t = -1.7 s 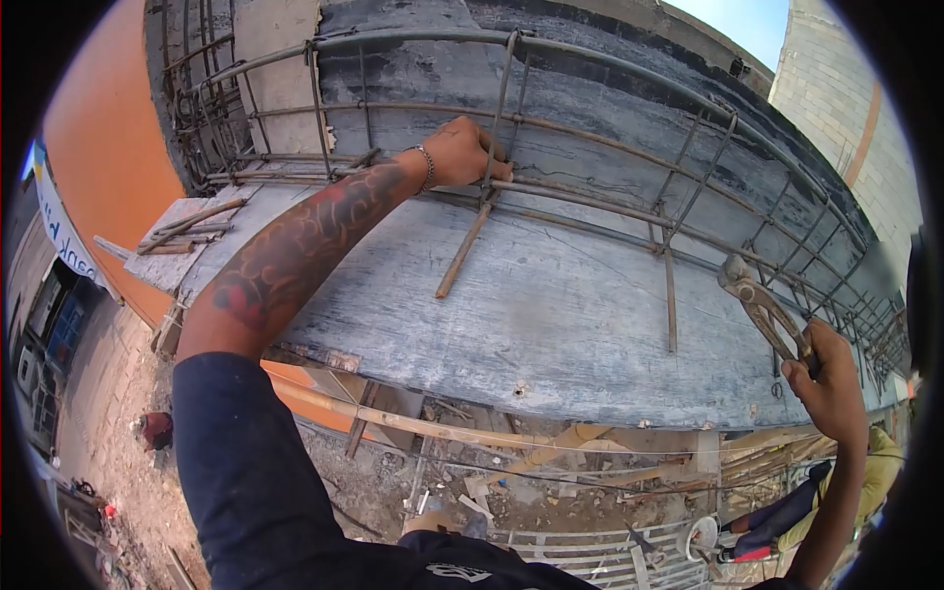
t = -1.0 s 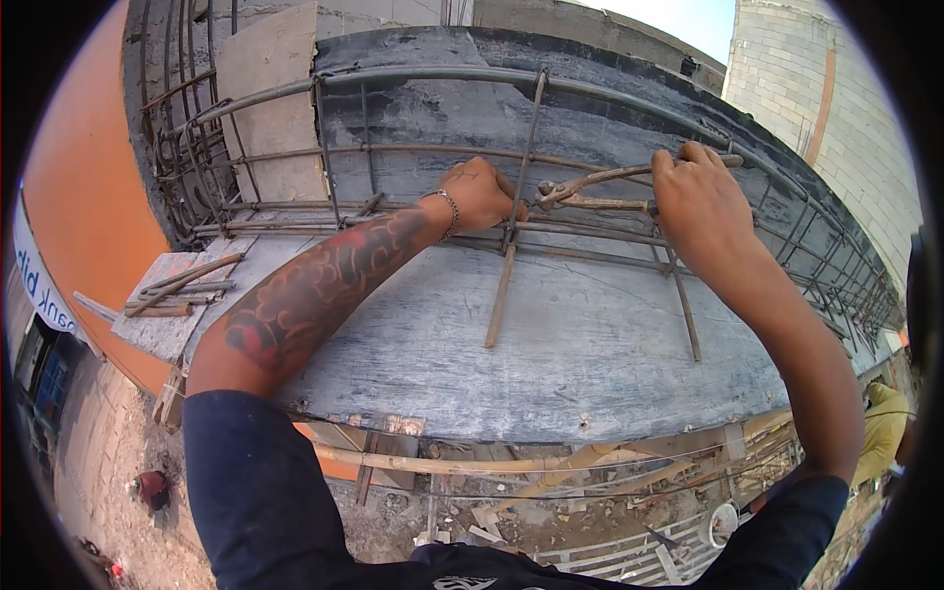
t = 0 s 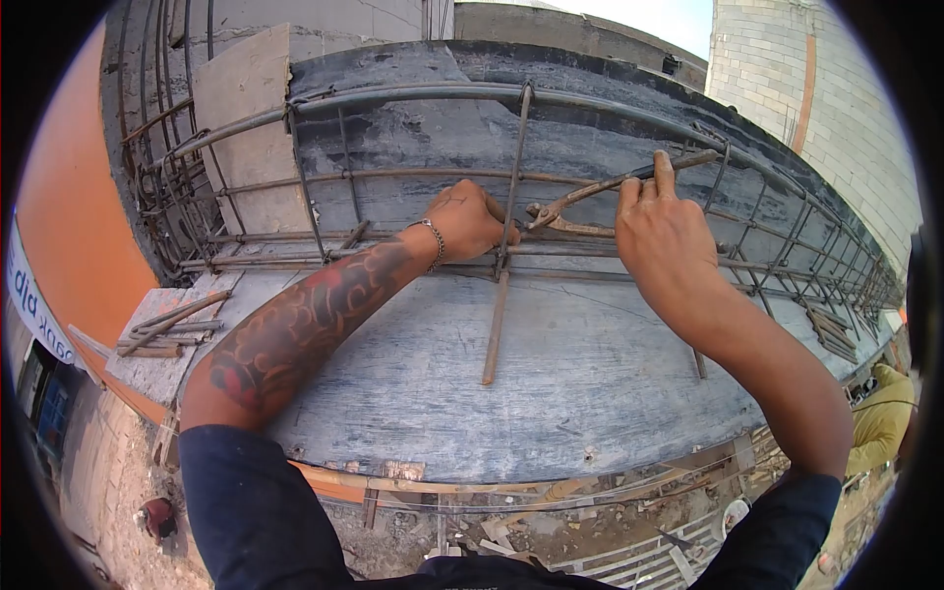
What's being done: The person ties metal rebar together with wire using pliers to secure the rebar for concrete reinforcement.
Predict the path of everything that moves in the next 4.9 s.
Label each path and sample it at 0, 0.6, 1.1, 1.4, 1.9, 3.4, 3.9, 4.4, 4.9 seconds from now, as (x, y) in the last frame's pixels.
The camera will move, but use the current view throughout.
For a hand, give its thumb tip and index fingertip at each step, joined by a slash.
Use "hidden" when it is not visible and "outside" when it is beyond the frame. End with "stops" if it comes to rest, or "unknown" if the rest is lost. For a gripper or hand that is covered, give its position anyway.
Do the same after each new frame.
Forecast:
long metal pincer pliers: (593, 202) (588, 221) (580, 204) (585, 210) (647, 182) (600, 223) (590, 203) (594, 209) (586, 212)
right hand: (641, 218)/(647, 180) (652, 248)/(648, 236) (650, 221)/(671, 225) (644, 221)/(669, 228) (687, 219)/(677, 198) (643, 246)/(677, 240) (616, 235)/(631, 209) (631, 228)/(638, 213) (619, 232)/(620, 221)

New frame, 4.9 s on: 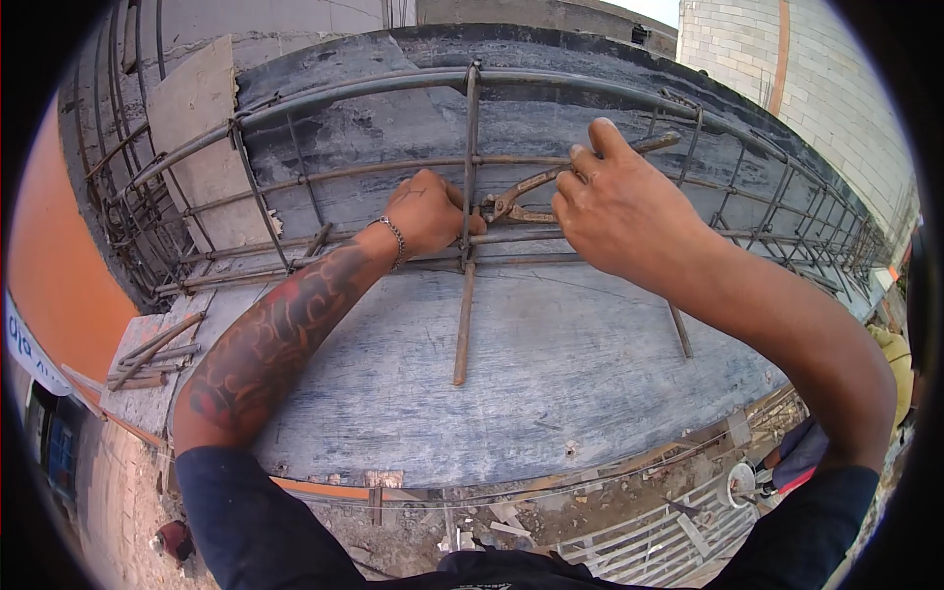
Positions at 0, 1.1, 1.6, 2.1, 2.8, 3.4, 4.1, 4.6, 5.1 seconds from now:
long metal pincer pliers: (550, 193) (563, 210) (554, 195) (566, 207) (557, 185) (572, 212) (558, 193) (565, 208) (554, 212)
right hand: (587, 211)/(588, 199) (578, 210)/(598, 215) (608, 195)/(582, 166) (581, 188)/(626, 222) (601, 187)/(613, 151) (595, 188)/(634, 243) (618, 194)/(625, 167) (614, 218)/(639, 207) (599, 210)/(648, 211)

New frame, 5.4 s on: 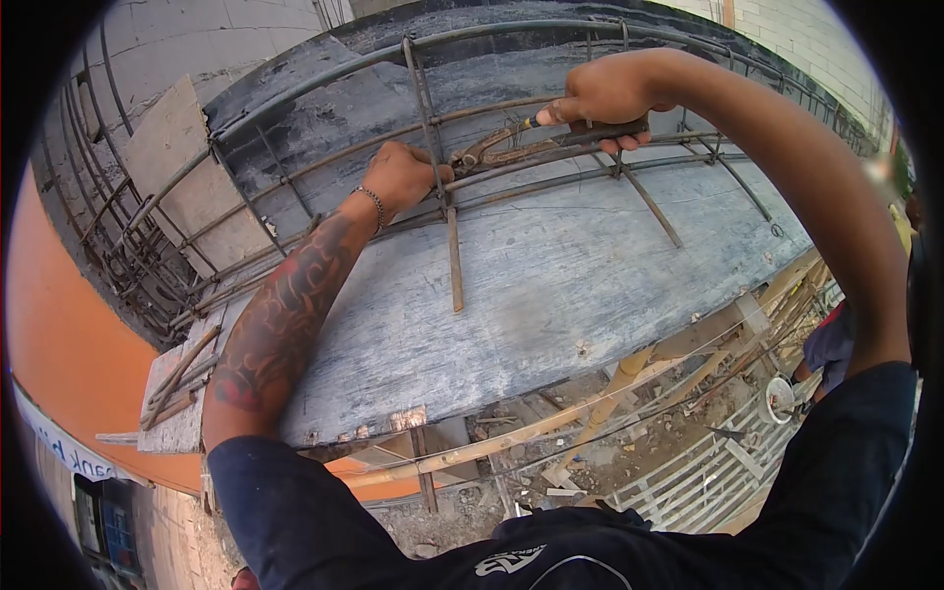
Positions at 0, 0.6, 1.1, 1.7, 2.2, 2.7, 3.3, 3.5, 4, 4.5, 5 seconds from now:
long metal pincer pliers: (524, 140) (536, 149) (528, 134) (547, 145) (508, 132) (539, 135) (534, 140) (527, 133) (527, 145) (530, 150) (521, 135)
right hand: (543, 112)/(602, 142) (580, 134)/(548, 108) (565, 108)/(544, 82) (567, 141)/(581, 140) (563, 116)/(535, 97) (568, 140)/(593, 124) (611, 151)/(587, 121) (587, 117)/(562, 91) (559, 138)/(587, 151) (604, 136)/(592, 118) (569, 125)/(580, 97)

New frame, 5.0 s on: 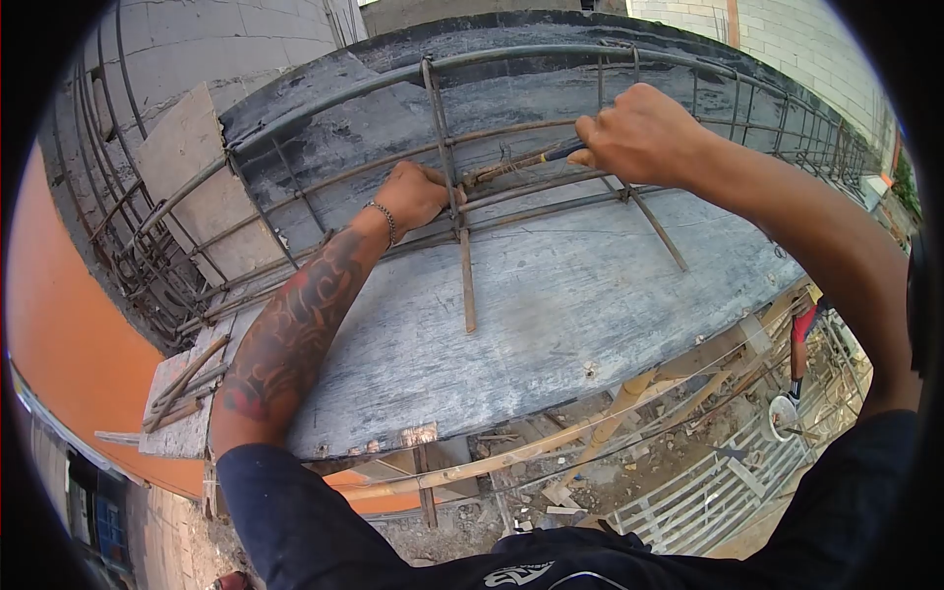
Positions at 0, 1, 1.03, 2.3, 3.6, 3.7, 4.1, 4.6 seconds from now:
long metal pincer pliers: (534, 159) (532, 166) (533, 167) (530, 169) (536, 156) (544, 153) (570, 155) (537, 164)
left hand: (462, 196)/(452, 196) (464, 196)/(452, 195) (464, 196)/(453, 196) (462, 195)/(454, 195) (451, 186)/(445, 193) (444, 182)/(442, 191) (462, 195)/(450, 201) (461, 195)/(449, 194)
right hand: (581, 150)/(591, 123) (614, 171)/(596, 141) (612, 168)/(591, 138) (602, 161)/(564, 125) (584, 145)/(605, 135) (599, 149)/(620, 145) (617, 162)/(646, 168) (579, 167)/(611, 171)

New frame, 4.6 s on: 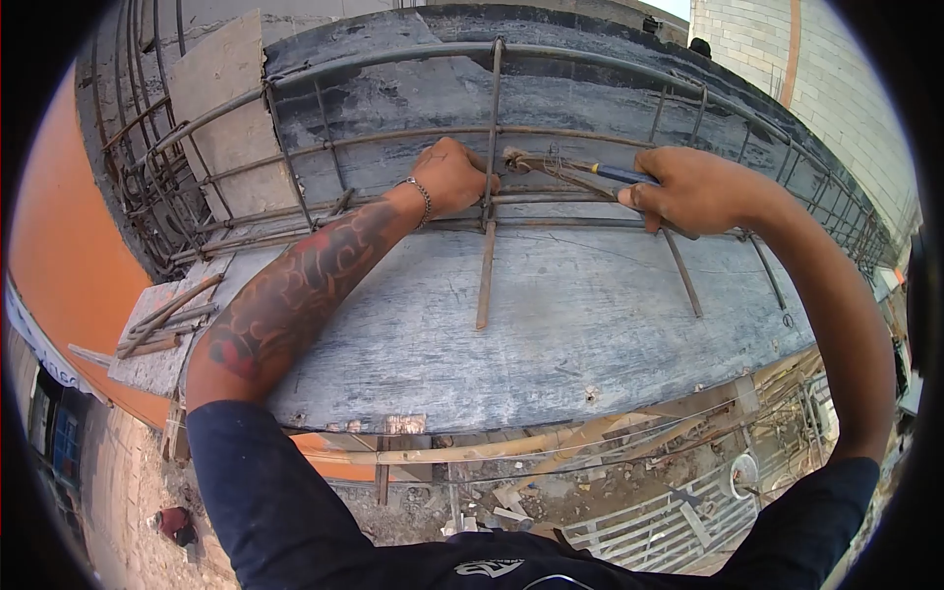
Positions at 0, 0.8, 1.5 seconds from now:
right hand: (626, 190)/(654, 202) (591, 152)/(635, 160) (600, 165)/(640, 177)

